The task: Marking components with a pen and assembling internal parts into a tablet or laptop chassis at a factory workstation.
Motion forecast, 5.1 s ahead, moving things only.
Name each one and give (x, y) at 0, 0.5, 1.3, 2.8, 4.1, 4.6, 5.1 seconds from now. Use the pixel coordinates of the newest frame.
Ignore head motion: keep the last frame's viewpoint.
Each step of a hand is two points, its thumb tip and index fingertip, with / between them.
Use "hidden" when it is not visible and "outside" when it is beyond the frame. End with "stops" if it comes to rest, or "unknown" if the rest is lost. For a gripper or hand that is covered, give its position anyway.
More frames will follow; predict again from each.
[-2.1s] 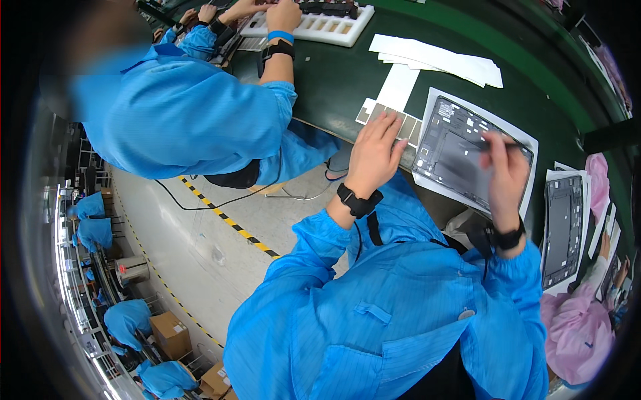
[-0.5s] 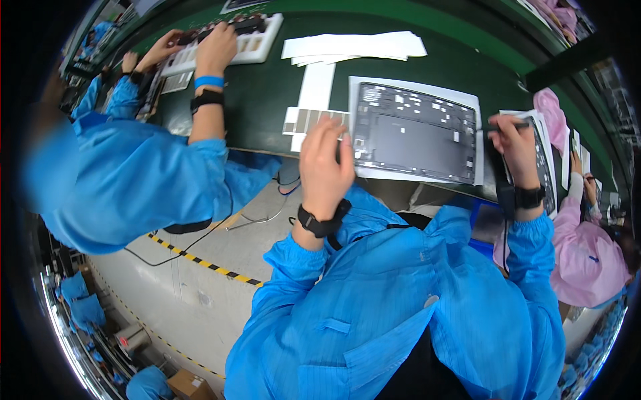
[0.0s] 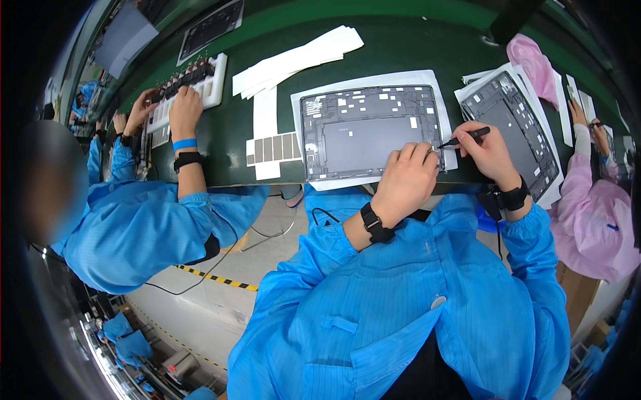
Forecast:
black tweezers: (465, 137) (465, 138) (464, 137) (271, 131) (458, 74) (454, 90) (450, 90)
left hand: (433, 173)/(434, 158) (431, 173)/(432, 158) (434, 173)/(434, 158) (310, 160)/(297, 147) (360, 137)/(354, 129) (431, 144)/(418, 126) (433, 134)/(422, 114)
right hand: (458, 134)/(454, 138) (457, 136)/(452, 140) (457, 135)/(454, 137) (260, 129)/(271, 136) (450, 67)/(445, 73) (446, 85)/(444, 90) (441, 88)/(441, 92)

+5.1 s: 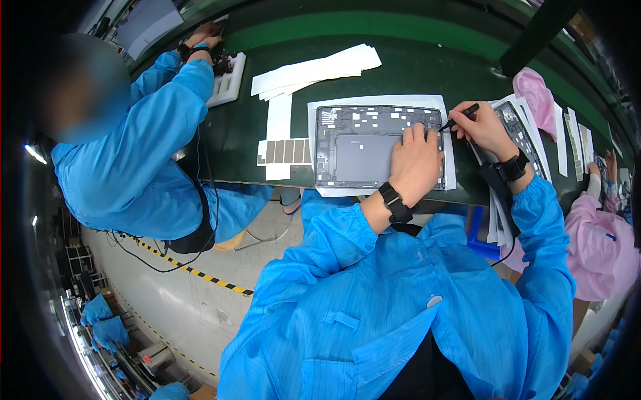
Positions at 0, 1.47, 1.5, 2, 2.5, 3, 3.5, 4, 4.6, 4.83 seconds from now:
black tweezers: (459, 117) (458, 114) (458, 114) (457, 112) (433, 167) (439, 160) (452, 202) (486, 220) (530, 227) (530, 227)
gray tablet chassis on white sheet: (379, 146) (379, 146) (379, 146) (379, 146) (382, 144) (386, 117) (388, 8) (366, 13) stops
gray tablet chassis on white sheet: (515, 135) (515, 135) (515, 135) (515, 135) (515, 135) (515, 135) (515, 135) (515, 135) (514, 169) (523, 166)
left hand: (439, 156)/(431, 137) (435, 157)/(430, 133) (435, 157)/(431, 133) (436, 156)/(434, 133) (319, 158)/(304, 163) (321, 100)/(327, 105) outside (404, 10)/(387, 14) (465, 116)/(454, 118) (489, 105)/(488, 115)
right hand: (451, 114)/(451, 118) (450, 113)/(449, 116) (449, 114)/(449, 116) (449, 113)/(449, 114) (431, 190)/(431, 169) (435, 187)/(434, 171) (450, 221)/(449, 209) (477, 234)/(482, 221) (520, 219)/(530, 215) (521, 220)/(529, 215)

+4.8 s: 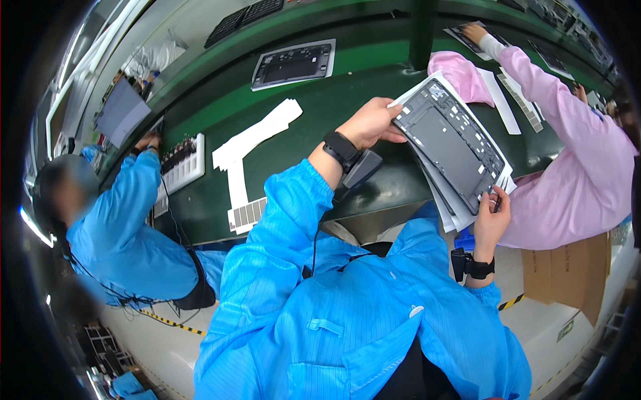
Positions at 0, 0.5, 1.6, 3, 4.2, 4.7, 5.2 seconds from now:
black tweezers: (498, 198) (414, 160) (384, 146) (260, 200) (323, 196) (324, 202) (322, 209)
gray tablet chassis on white sheet: (450, 143) (329, 157) (304, 185) stops
left hand: (399, 105)/(406, 114) (270, 180)/(286, 174) (283, 213)/(276, 198) (288, 225)/(279, 213) (296, 227)/(293, 216) stops
right hand: (484, 195)/(492, 187) (408, 158)/(406, 148) (372, 146)/(367, 137) (253, 198)/(255, 199) (314, 195)/(314, 196) (316, 201)/(316, 200) (314, 207)/(313, 203)

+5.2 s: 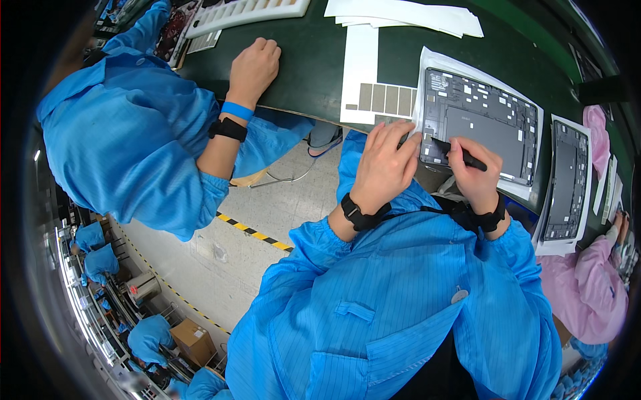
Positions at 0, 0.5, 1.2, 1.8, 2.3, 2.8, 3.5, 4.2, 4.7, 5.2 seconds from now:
black tweezers: (460, 154) (488, 119) (393, 95) (396, 90) (399, 89) (389, 95) (560, 138) (545, 168) stops
left hand: (414, 152)/(420, 135) (416, 155)/(424, 130) (408, 140)/(399, 114) (410, 141)/(402, 115) (408, 140)/(399, 115) (406, 139)/(397, 116) (404, 135)/(403, 119) (505, 190)/(517, 165) (505, 189)/(518, 164) unknown
right hand: (452, 145)/(454, 140) (494, 108)/(479, 112) (387, 86)/(385, 94) (390, 82)/(385, 90) (393, 82)/(386, 83) (382, 89)/(381, 92) (558, 127)/(547, 121) (544, 161)/(538, 160) stops

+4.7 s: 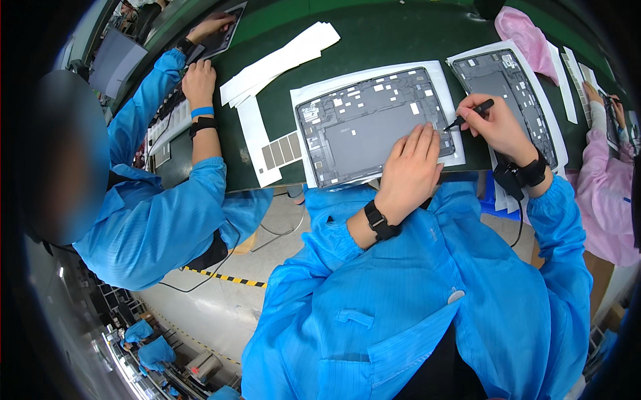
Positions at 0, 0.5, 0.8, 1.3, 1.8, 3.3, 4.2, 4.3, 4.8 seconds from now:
black tweezers: (469, 115) (467, 117) (464, 112) (320, 120) (277, 150) (449, 74) stops
right hand: (460, 113)/(458, 116) (459, 115)/(458, 117) (459, 109)/(458, 113) (316, 110)/(320, 118) (267, 150)/(276, 149) (439, 72)/(439, 74) stops

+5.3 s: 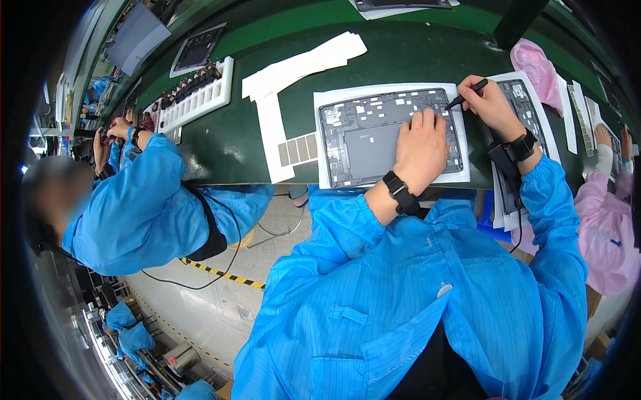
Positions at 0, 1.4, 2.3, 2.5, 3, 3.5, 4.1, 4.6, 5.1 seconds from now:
black tweezers: (466, 94) (466, 97) (453, 156) (456, 146) (449, 169) (452, 177) (445, 175) (449, 174) (445, 169)
gray tablet chassis on white sheet: (390, 136) (390, 136) (391, 138) (398, 133) (354, 2) outside outside outside outside
gray tablet chassis on white sheet: (403, 4) (403, 4) (403, 4) (403, 4) (403, 4) (403, 4) (403, 4) outside outside
left hand: (445, 145)/(438, 119) (444, 142)/(441, 113) (329, 122)/(317, 124) (326, 105)/(318, 111) outside/(275, 0) outside outside outside (277, 13)/(275, 14)
right hand: (459, 90)/(459, 96) (458, 92)/(459, 97) (440, 172)/(450, 152) (440, 174)/(452, 154) (446, 180)/(447, 166) (448, 191)/(446, 176) (443, 188)/(439, 174) (446, 189)/(442, 175) (448, 186)/(442, 171)

